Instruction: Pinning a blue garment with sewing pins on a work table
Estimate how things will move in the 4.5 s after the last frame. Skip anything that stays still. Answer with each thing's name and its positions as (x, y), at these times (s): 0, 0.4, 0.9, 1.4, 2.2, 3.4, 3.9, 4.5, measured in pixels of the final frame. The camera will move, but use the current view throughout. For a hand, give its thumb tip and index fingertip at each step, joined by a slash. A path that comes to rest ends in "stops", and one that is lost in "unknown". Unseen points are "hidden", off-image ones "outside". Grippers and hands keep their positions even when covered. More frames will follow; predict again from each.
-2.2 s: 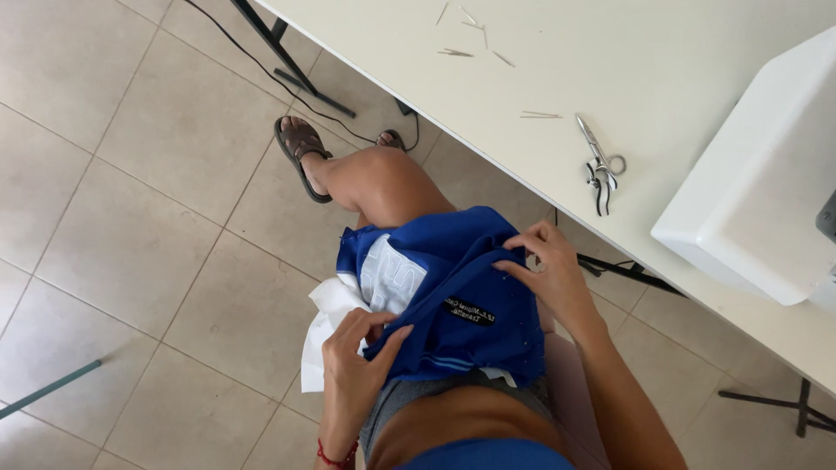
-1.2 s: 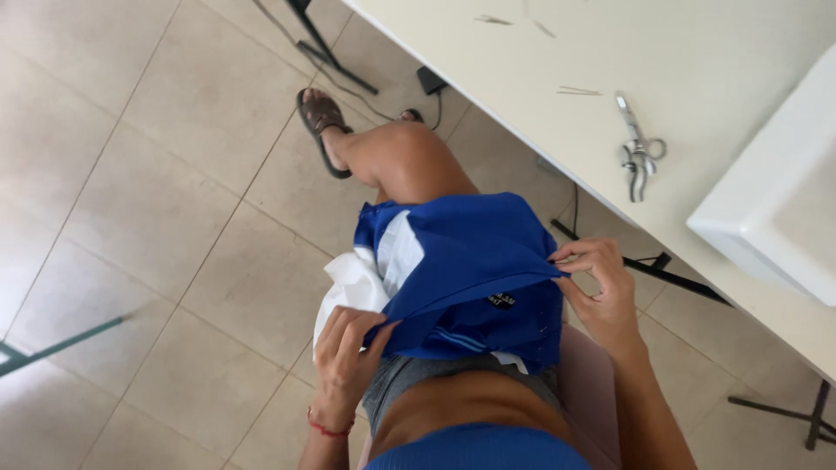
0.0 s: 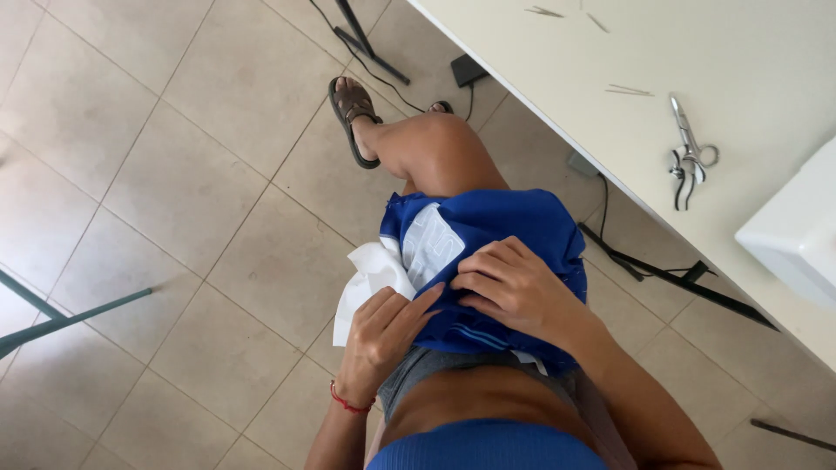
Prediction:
left hand: (432, 305)/(437, 287) (435, 305)/(435, 284) (434, 306)/(435, 285) (435, 299)/(437, 287) (459, 300)/(453, 270) (435, 302)/(440, 300) (444, 303)/(443, 291) (463, 297)/(458, 290)
right hand: (461, 292)/(458, 283) (462, 286)/(461, 279) (471, 281)/(470, 284) (470, 292)/(463, 286) (465, 287)/(466, 285) (587, 272)/(602, 276) (575, 269)/(584, 263) (522, 179)/(529, 141)

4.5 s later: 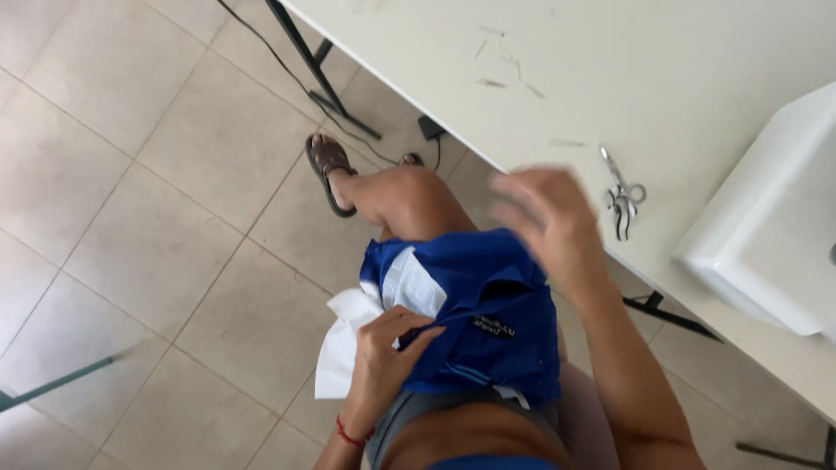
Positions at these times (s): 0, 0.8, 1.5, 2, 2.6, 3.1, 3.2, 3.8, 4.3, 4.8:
left hand: (444, 331)/(439, 325) (435, 325)/(432, 318) (441, 327)/(436, 320) (437, 337)/(430, 326) (431, 330)/(427, 325) (432, 336)/(432, 326) (432, 336)/(434, 325) (439, 343)/(444, 333) (437, 341)/(442, 335) (441, 349)/(450, 343)
right hand: (486, 220)/(488, 187) (519, 41)/(519, 43) (462, 115)/(456, 80) (453, 130)/(452, 138) (448, 343)/(458, 311) (441, 355)/(438, 348) (440, 356)/(441, 346) (442, 351)/(445, 355) stops

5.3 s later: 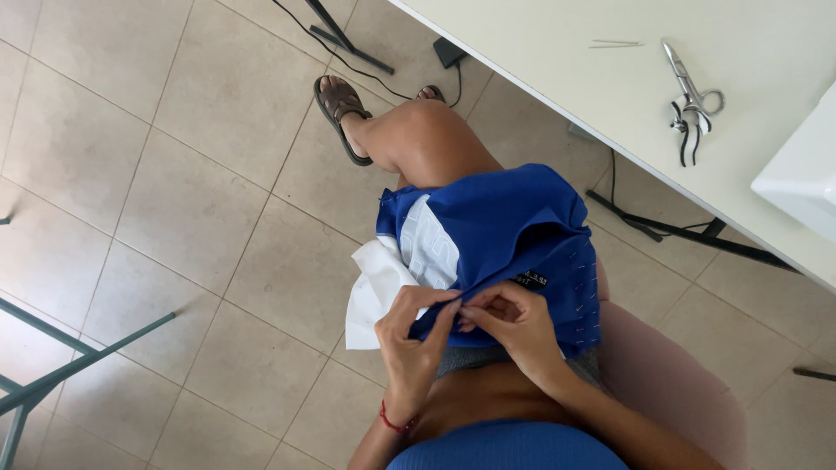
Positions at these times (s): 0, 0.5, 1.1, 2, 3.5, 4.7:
blue garment with white lining: (483, 255) (483, 256) (492, 261) (493, 269) (481, 263) (481, 269)
left hand: (456, 302)/(456, 294) (454, 303)/(447, 293) (495, 287)/(473, 272) (438, 296)/(453, 282) (451, 292)/(456, 283) (461, 309)/(464, 299)
right hand: (464, 313)/(469, 309) (469, 318)/(495, 311) (562, 248)/(568, 213) (592, 276)/(606, 282) (506, 287)/(508, 281) (526, 274)/(523, 272)

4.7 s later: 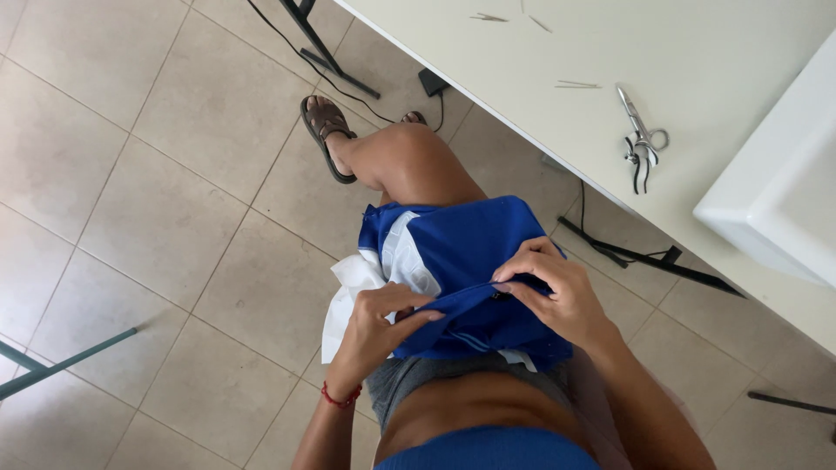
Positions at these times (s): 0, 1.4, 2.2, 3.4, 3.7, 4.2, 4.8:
blue garment with white lining: (460, 278) (480, 283) (471, 292) (460, 275) (453, 272) (452, 273) (459, 281)
left hand: (440, 316)/(443, 307) (463, 278)/(465, 274) (465, 282)/(465, 273) (461, 258)/(461, 252) stops
right hand: (501, 284)/(499, 282) (542, 273)/(553, 273) (537, 268)/(546, 266) (466, 112)/(510, 0) (405, 82)/outside (407, 99)/(444, 8) (444, 76)/(430, 58)

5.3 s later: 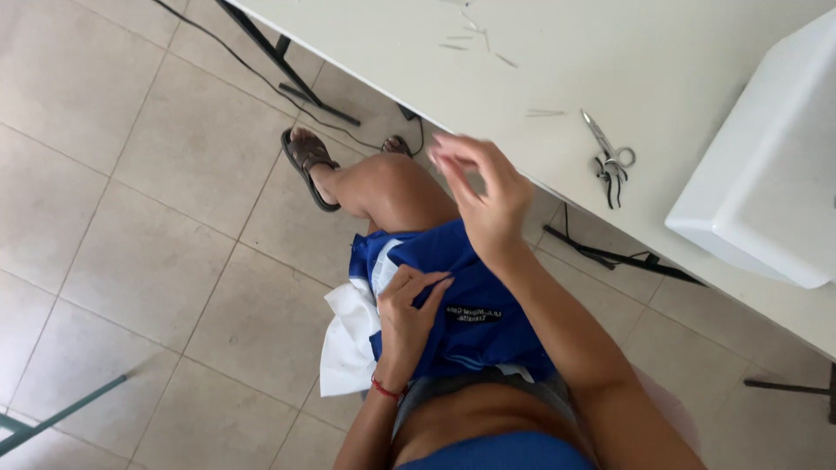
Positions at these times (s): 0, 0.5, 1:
blue garment with white lining: (447, 303) (457, 291) (461, 292)
sewing pin: (432, 150) (455, 300) (458, 296)
right hand: (433, 159)/(432, 155) (460, 306)/(459, 301) (465, 301)/(461, 297)

